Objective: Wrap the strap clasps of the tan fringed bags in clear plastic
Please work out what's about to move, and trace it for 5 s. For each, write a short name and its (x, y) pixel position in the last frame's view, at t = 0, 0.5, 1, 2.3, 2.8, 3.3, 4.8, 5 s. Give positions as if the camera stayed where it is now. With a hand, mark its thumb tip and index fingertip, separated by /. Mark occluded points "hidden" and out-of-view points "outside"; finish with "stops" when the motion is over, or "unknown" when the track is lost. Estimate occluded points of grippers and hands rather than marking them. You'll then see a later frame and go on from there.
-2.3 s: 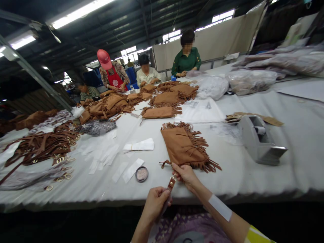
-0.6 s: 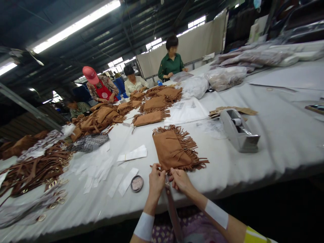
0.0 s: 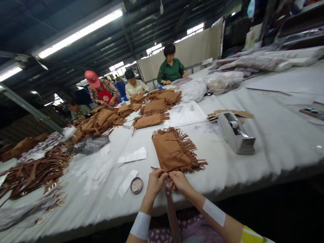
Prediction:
left hand: (166, 173)/(168, 176) (164, 168)/(164, 175) (167, 185)/(166, 190) (166, 186)/(166, 184) (164, 185)/(165, 189) (166, 189)/(168, 194) (166, 187)/(168, 187) (165, 187)/(168, 187)
right hand: (168, 172)/(168, 179) (163, 178)/(168, 186) (163, 171)/(167, 178) (159, 171)/(166, 183) (171, 163)/(173, 176) (247, 134)/(247, 139) (166, 185)/(168, 193) (165, 185)/(170, 192)

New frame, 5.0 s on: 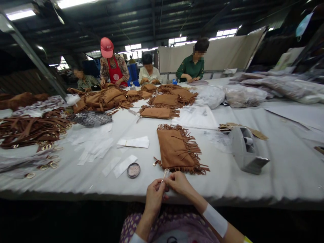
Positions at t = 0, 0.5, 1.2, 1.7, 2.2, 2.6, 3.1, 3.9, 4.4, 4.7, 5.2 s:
clear plastic sleeve: (166, 175) (164, 177) (165, 177) (166, 177) (166, 177) (169, 174) (174, 174) (184, 174) stops
clear plastic sleeve: (111, 166) (111, 166) (111, 166) (111, 166) (111, 166) (111, 166) (111, 166) (111, 166) (111, 166) (111, 158) (133, 169)
left hand: (165, 180)/(166, 181) (162, 177)/(162, 182) (164, 178)/(164, 181) (165, 178)/(164, 182) (165, 178)/(163, 181) (170, 178)/(165, 177) (170, 174)/(170, 176) (172, 181)/(175, 183) (139, 170)/(136, 164) (118, 157)/(117, 158) (133, 163)/(133, 170)
right hand: (165, 179)/(168, 187) (162, 178)/(167, 184) (162, 178)/(167, 183) (166, 182)/(165, 183) (167, 178)/(164, 176) (168, 171)/(170, 176) (181, 167)/(182, 169) (169, 174)/(170, 181) (170, 174)/(168, 176) (170, 174)/(168, 175) (171, 175)/(174, 181)

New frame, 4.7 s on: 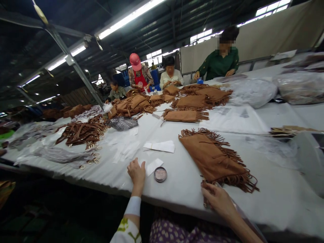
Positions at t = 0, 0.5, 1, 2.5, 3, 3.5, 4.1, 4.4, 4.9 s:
tan fringed bag with strap: (213, 157) (211, 157) (214, 160) (214, 160) (214, 161) (215, 166) (213, 170) stops
clear plastic sleeve: (139, 162) (161, 176) (199, 217) (199, 225) (205, 222) (211, 228) (207, 229) (207, 226) (211, 214)
left hand: (145, 161)/(144, 162) (160, 170)/(160, 177) (196, 212)/(194, 213) (198, 208)/(197, 218) (204, 206)/(206, 216) (212, 221)/(214, 231) (210, 210)/(210, 220) (213, 208)/(210, 213) (206, 200)/(210, 211)
right hand: (202, 188)/(200, 189) (203, 188)/(208, 197) (208, 193)/(207, 198) (204, 194)/(206, 203) (203, 194)/(206, 203) (212, 195)/(213, 205) (206, 200)/(218, 215) (215, 197)/(222, 215) (213, 197)/(225, 216)

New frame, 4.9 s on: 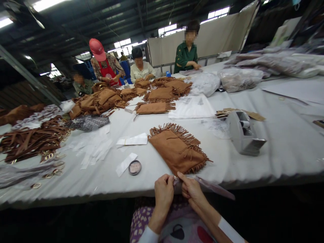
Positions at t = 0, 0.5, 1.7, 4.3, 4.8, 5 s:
clear plastic sleeve: (176, 185) (171, 192) (172, 184) hidden hidden hidden
left hand: (173, 175)/(176, 183) (172, 177)/(174, 182) (172, 194)/(175, 183) unknown
right hand: (178, 172)/(187, 183) (172, 179)/(179, 190) (173, 181)/(176, 185) (262, 133)/(259, 140) (263, 145)/(260, 149) (260, 150)/(257, 155)

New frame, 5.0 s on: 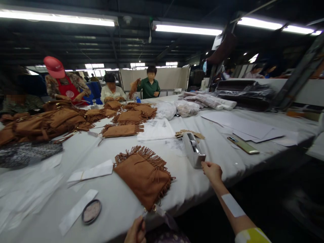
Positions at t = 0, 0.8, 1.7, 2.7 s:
right hand: (202, 161)/(202, 166) (142, 213)/(144, 224) (142, 217)/(141, 220) (141, 223)/(142, 205)

